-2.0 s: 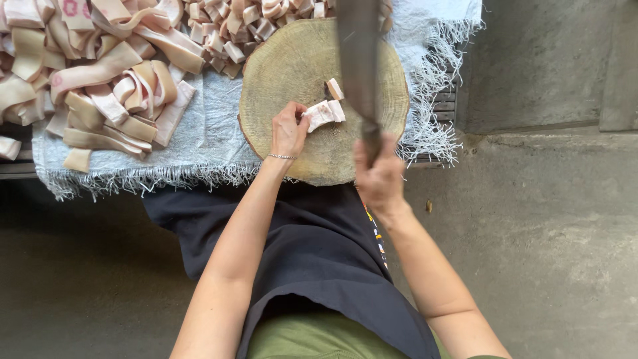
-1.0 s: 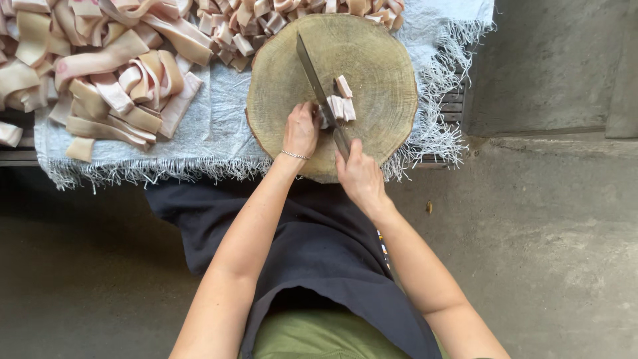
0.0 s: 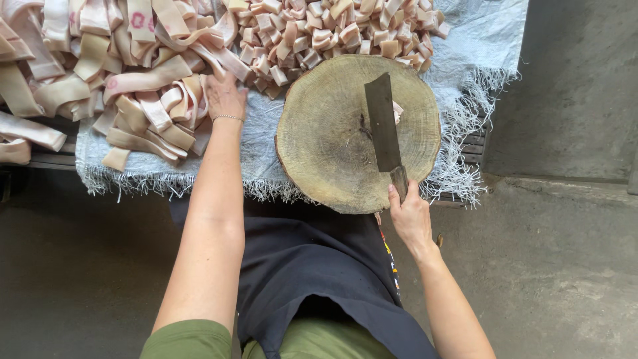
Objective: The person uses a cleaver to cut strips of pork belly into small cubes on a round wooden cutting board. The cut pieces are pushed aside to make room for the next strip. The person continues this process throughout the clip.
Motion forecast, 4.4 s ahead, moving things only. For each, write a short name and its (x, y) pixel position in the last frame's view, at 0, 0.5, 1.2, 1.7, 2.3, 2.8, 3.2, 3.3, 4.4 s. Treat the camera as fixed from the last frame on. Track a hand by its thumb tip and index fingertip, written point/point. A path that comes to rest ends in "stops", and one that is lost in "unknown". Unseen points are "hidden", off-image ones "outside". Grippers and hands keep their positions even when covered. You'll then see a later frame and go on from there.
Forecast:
cleaver: (385, 138) (389, 128) (382, 124) (377, 120) (373, 122) (379, 106) (400, 106) (422, 98) (385, 118)
wide pale pork strip: hidden (242, 102) (336, 141) (339, 142) (335, 142) (342, 142) (340, 142) (341, 140) (343, 145)
small heap of pork cubes: (397, 112) (429, 142) stops
left hand: (241, 91)/(230, 73) (238, 96)/(238, 89) (313, 145)/(312, 138) (315, 144)/(312, 136) (312, 144)/(308, 135) (322, 146)/(320, 138) (323, 144)/(322, 135) (324, 143)/(323, 134) (335, 144)/(332, 138)
right hand: (391, 186)/(403, 179) (392, 179)/(404, 176) (389, 180)/(398, 174) (389, 177)/(398, 170) (388, 176)/(397, 172) (379, 178)/(393, 173) (408, 172)/(414, 167) (415, 172)/(421, 168) (395, 179)/(403, 173)

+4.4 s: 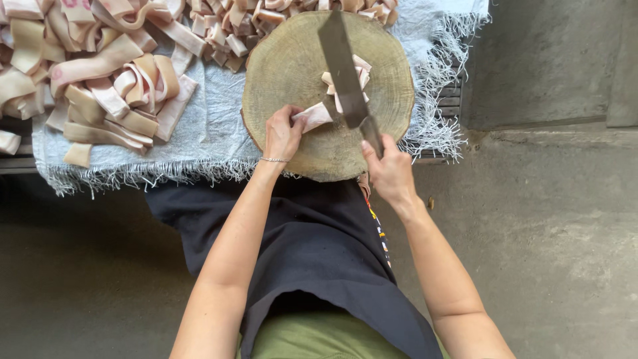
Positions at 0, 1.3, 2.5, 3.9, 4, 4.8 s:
cleaver: (347, 82) (321, 93) (358, 95) (358, 91) (358, 91) (338, 94)
tan-skinned pork strip: (147, 76) (147, 76) (144, 84) (320, 119) (320, 118) (310, 121)
left hand: (303, 118)/(300, 112) (307, 114)/(303, 108) (156, 94)/(159, 92) (286, 128)/(290, 112) (292, 122)/(292, 110) (277, 124)/(273, 121)
right hand: (364, 144)/(373, 138) (348, 145)/(356, 146) (367, 148)/(377, 148) (366, 146)/(377, 141) (366, 146)/(377, 142) (353, 151)/(367, 143)

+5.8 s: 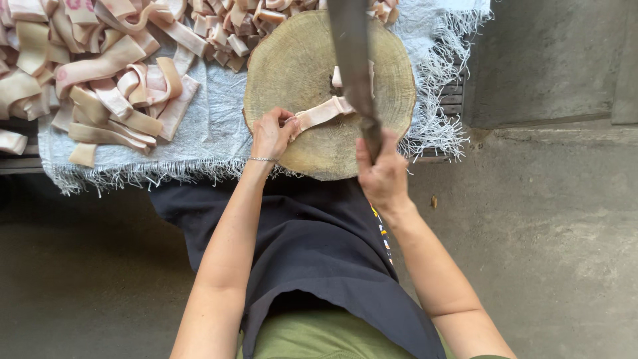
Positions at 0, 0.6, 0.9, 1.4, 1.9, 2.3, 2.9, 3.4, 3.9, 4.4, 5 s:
cleaver: (355, 65) (347, 69) (344, 86) (331, 89) (322, 101) (344, 72) (348, 99) (348, 94) (350, 91) (353, 91) (362, 61)
tan-skinned pork strip: (170, 75) (170, 75) (170, 75) (170, 75) (170, 75) (170, 75) (170, 75) (167, 81) (319, 119) (322, 119) (306, 104)
small heap of pork cubes: (356, 80) (356, 80) (356, 80) (356, 80) (356, 80) (356, 80) (329, 77) (352, 80) stops
left hand: (295, 121)/(289, 117) (301, 119)/(297, 115) (305, 119)/(300, 116) (309, 115)/(304, 111) (301, 114)/(300, 104) (282, 119)/(282, 105) (168, 98)/(166, 95) (180, 88)/(172, 85) (300, 131)/(300, 102) (296, 112)/(288, 104) (273, 117)/(271, 112)
right hand: (358, 143)/(372, 134) (355, 144)/(367, 136) (364, 142)/(374, 141) (352, 152)/(363, 145) (340, 155)/(354, 149) (361, 147)/(369, 137) (367, 152)/(378, 144) (363, 148)/(376, 141) (365, 148)/(378, 142) (366, 147)/(380, 143) (373, 138)/(385, 127)

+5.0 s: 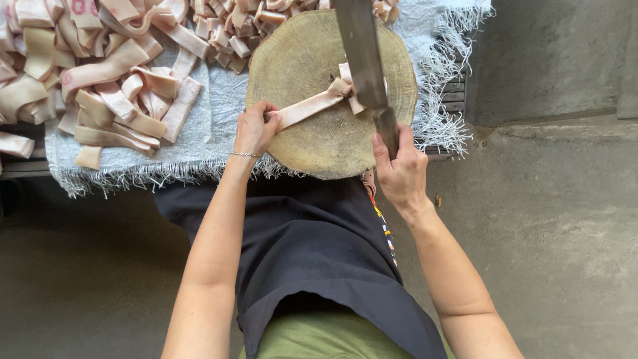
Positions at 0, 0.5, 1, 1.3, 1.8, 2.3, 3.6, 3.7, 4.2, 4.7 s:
cleaver: (365, 62) (355, 75) (337, 87) (368, 56) (378, 56) (362, 67) (341, 66) (319, 90) (349, 102) (319, 110)
tan-skinned pork strip: (310, 106) (305, 113) (303, 114) (315, 109) (320, 112) (326, 113) (310, 113) (310, 113) hidden hidden
flat pale pink pork strip: (180, 109) (180, 109) (180, 109) (180, 109) (180, 109) (180, 109) (180, 109) (180, 109) (178, 100) (195, 129)
small heap of pork cubes: (355, 86) (355, 86) (355, 86) (355, 86) (355, 86) (355, 86) (355, 86) (355, 86) (343, 79) (362, 81)
left hand: (277, 118)/(275, 114) (278, 119)/(278, 112) (283, 119)/(283, 110) (298, 116)/(297, 108) (307, 116)/(306, 111) (311, 115)/(309, 108) (270, 110)/(265, 89) (223, 107)/(214, 90) (187, 118)/(177, 102) (209, 122)/(199, 117)
right hand: (377, 138)/(389, 128) (372, 137)/(383, 131) (361, 143)/(372, 140) (366, 133)/(378, 126) (378, 132)/(388, 129) (376, 138)/(386, 130) (361, 145)/(371, 139) (351, 159)/(360, 151) (366, 153)/(377, 146) (342, 162)/(358, 151)

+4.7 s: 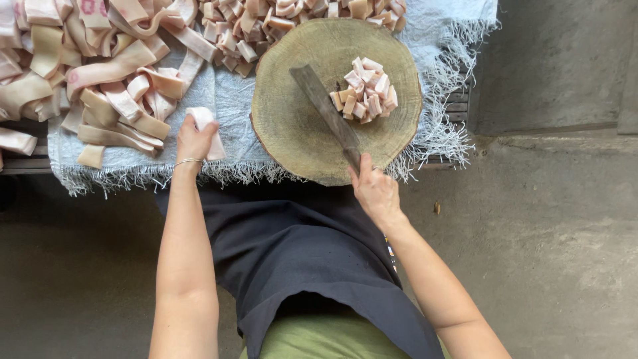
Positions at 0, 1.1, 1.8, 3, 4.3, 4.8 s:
cleaver: (329, 115) (350, 103) (386, 84) (341, 106) (349, 100) (341, 103)
flat pale pink pork strip: (206, 130) (322, 121) (350, 96) (319, 128) (328, 120) (328, 120)
left hand: (218, 122)/(208, 117) (300, 123)/(294, 117) (322, 108)/(313, 85) (297, 132)/(292, 124) (315, 121)/(313, 114) (321, 117)/(316, 113)
right hand: (350, 168)/(366, 158) (363, 158)/(377, 149) (393, 152)/(399, 148) (357, 161)/(371, 153) (367, 153)/(375, 150) (357, 158)/(371, 148)

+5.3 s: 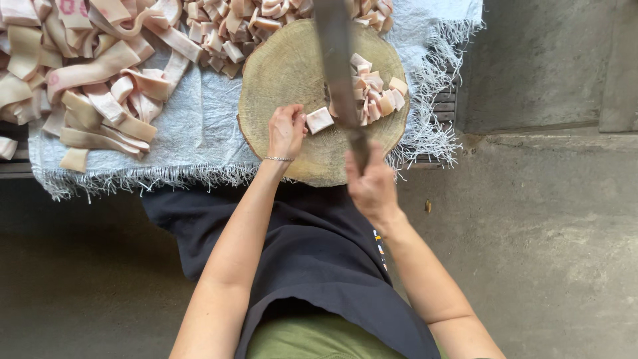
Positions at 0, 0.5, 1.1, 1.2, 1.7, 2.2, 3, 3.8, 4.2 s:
cleaver: (341, 75) (351, 81) (405, 80) (406, 68) outside (382, 82) (350, 108) (349, 101) (195, 41)
small heap of pork cubes: (373, 93) (373, 93) (379, 67) (382, 51) outside hidden hidden hidden hidden
handful of pork strips: (112, 113) (112, 113) (112, 113) (112, 113) (112, 113) (112, 113) (121, 119) (198, 127) (194, 130)
left hand: (300, 117)/(300, 110) (306, 123)/(305, 116) (369, 122)/(344, 73) (368, 102)/(348, 55) outside (331, 118)/(331, 99) (140, 106)/(85, 100) (227, 119)/(220, 92) (38, 3)/outside
right hand: (346, 154)/(360, 146) (366, 148)/(369, 144) (388, 132)/(400, 131) (383, 124)/(393, 126) (397, 20)/(398, 27) (389, 145)/(397, 139) (358, 160)/(373, 152) (355, 153)/(371, 150) (244, 97)/(257, 84)

